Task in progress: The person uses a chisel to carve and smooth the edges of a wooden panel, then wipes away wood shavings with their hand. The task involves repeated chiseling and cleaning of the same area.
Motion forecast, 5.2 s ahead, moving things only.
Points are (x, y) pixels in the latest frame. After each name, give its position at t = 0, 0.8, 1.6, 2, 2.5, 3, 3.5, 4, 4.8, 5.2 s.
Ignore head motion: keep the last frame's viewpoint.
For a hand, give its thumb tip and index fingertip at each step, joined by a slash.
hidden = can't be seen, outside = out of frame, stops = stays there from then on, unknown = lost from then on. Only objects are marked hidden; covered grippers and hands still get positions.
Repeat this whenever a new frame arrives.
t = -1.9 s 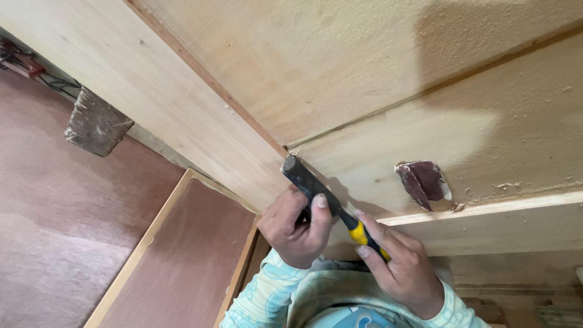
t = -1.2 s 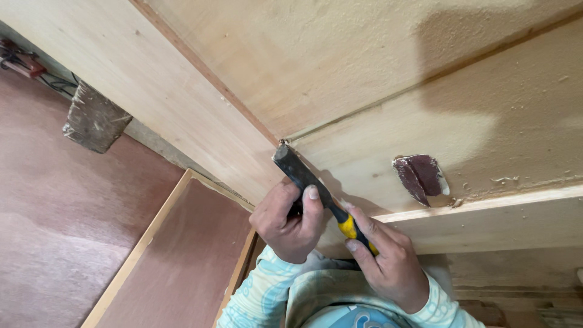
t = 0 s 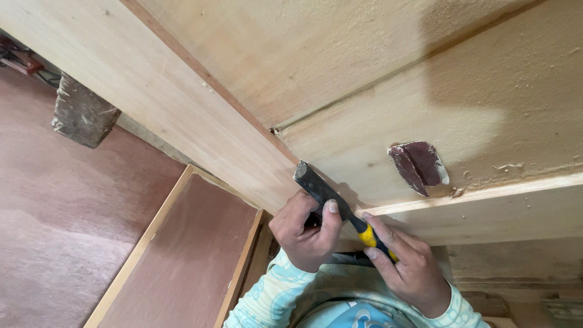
chisel with yellow and black handle: (351, 217) (333, 202) (370, 229) (363, 224) (356, 215) (376, 232) (371, 228) (366, 225) (361, 219) (367, 225)
left hand: (331, 201)/(326, 197) (308, 183)/(306, 181) (350, 216)/(344, 216) (344, 208)/(340, 207) (334, 198)/(331, 196) (355, 221)/(350, 222) (351, 214)/(344, 218) (345, 211)/(340, 210) (335, 200)/(331, 201) (344, 209)/(342, 213)
right hand: (369, 249)/(368, 213) (355, 237)/(354, 198) (385, 260)/(386, 226) (379, 254)/(379, 219) (373, 250)/(373, 211) (390, 261)/(390, 228) (387, 258)/(387, 222) (382, 255)/(381, 220) stops

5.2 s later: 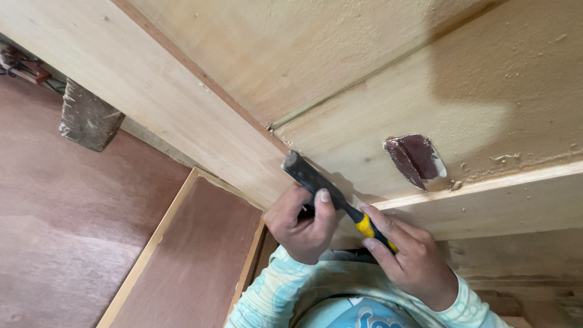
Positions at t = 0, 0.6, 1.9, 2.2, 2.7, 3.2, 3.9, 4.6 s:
chisel with yellow and black handle: (347, 207) (320, 208) (375, 241) (370, 237) (357, 228) (348, 217) (436, 191) hidden
left hand: (321, 189)/(319, 193) (300, 182)/(295, 187) (351, 221)/(348, 219) (346, 217)/(342, 217) (333, 207)/(328, 211) (323, 197)/(319, 203) (309, 172)/(293, 155) unknown
right hand: (366, 240)/(364, 202) (353, 236)/(351, 196) (386, 263)/(385, 228) (381, 259)/(381, 224) (373, 253)/(370, 217) (368, 247)/(365, 209) (439, 191)/(464, 167) unknown

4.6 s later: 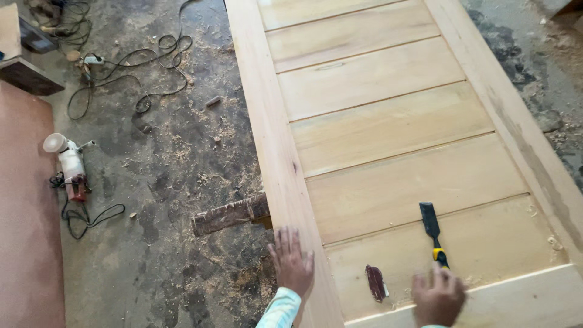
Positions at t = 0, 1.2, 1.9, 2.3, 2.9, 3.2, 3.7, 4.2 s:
chisel with yellow and black handle: (436, 243) (417, 218) stops
folded maroon sandpaper: (376, 283) (341, 283) (336, 274) (335, 267) (335, 266) (321, 231) (320, 230) (316, 220)
left hand: (311, 250)/(292, 226) (309, 235)/(290, 216) (313, 245)/(296, 224) (312, 241)/(295, 220) (310, 238)/(292, 219) (309, 236)/(293, 219) stops
right hand: (418, 274)/(436, 264) (338, 275)/(337, 273) (337, 269)/(338, 266) (335, 260)/(336, 259) (336, 262)/(336, 258) (318, 231)/(322, 226) (318, 224)/(320, 223) (313, 215)/(315, 213)

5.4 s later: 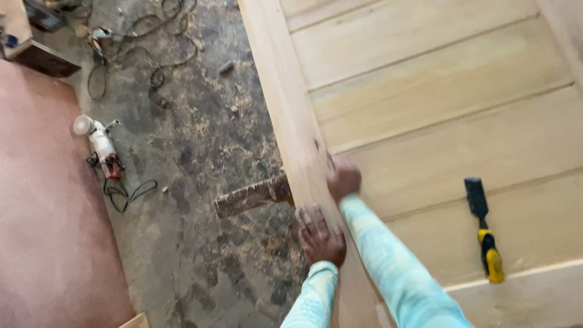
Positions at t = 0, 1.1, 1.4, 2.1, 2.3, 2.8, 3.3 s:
folded maroon sandpaper: (332, 162) (315, 146) (308, 105) (299, 112) (303, 128) (312, 168) (320, 207)
left hand: (334, 221)/(312, 200) (303, 192)/(292, 157) (289, 80)/(278, 58) (273, 83)/(267, 59) (279, 85)/(265, 58) (268, 79)/(261, 57) (269, 80)/(262, 59)
right hand: (328, 158)/(328, 157) (310, 140)/(312, 138) (304, 106)/(306, 107) (296, 119)/(298, 120) (276, 75)/(282, 83) (301, 144)/(300, 147) (318, 219)/(318, 214)

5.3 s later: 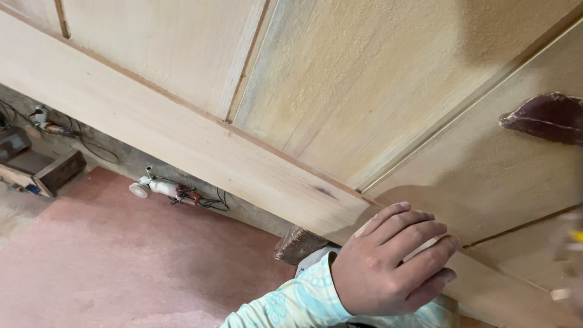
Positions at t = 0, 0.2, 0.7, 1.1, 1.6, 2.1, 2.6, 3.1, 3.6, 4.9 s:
chisel with yellow and black handle: (576, 237) (435, 234) (411, 220) (412, 215) (412, 214) (406, 213) (406, 211) (401, 210) (398, 208) (407, 214)
left hand: (444, 275)/(451, 245) (434, 271)/(452, 252) (403, 238)/(419, 211) (406, 236)/(418, 205) (405, 233)/(416, 204) (399, 233)/(410, 206) (401, 233)/(411, 206) (397, 230)/(406, 203) (394, 226)/(402, 201) (402, 232)/(412, 207)
right hand: (528, 249)/(540, 229) (457, 263)/(457, 231) (435, 253)/(442, 223) (439, 254)/(445, 221) (444, 256)/(447, 222) (438, 253)/(439, 220) (434, 253)/(437, 221) (428, 253)/(433, 220) (424, 251)/(430, 218) (435, 257)/(442, 226)

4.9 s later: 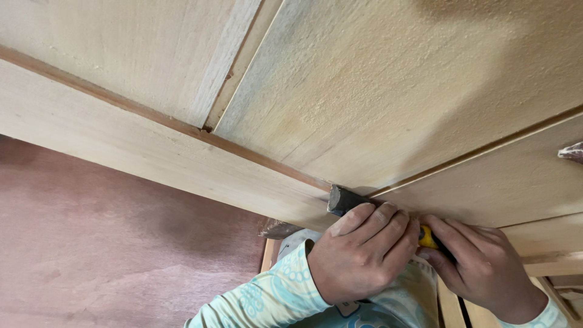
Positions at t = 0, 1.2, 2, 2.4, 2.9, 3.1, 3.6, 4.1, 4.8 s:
right hand: (423, 248)/(431, 217) (418, 247)/(424, 214) (413, 245)/(421, 212) (422, 245)/(429, 213) (420, 245)/(429, 213) (419, 244)/(428, 213) (415, 243)/(424, 210) stops

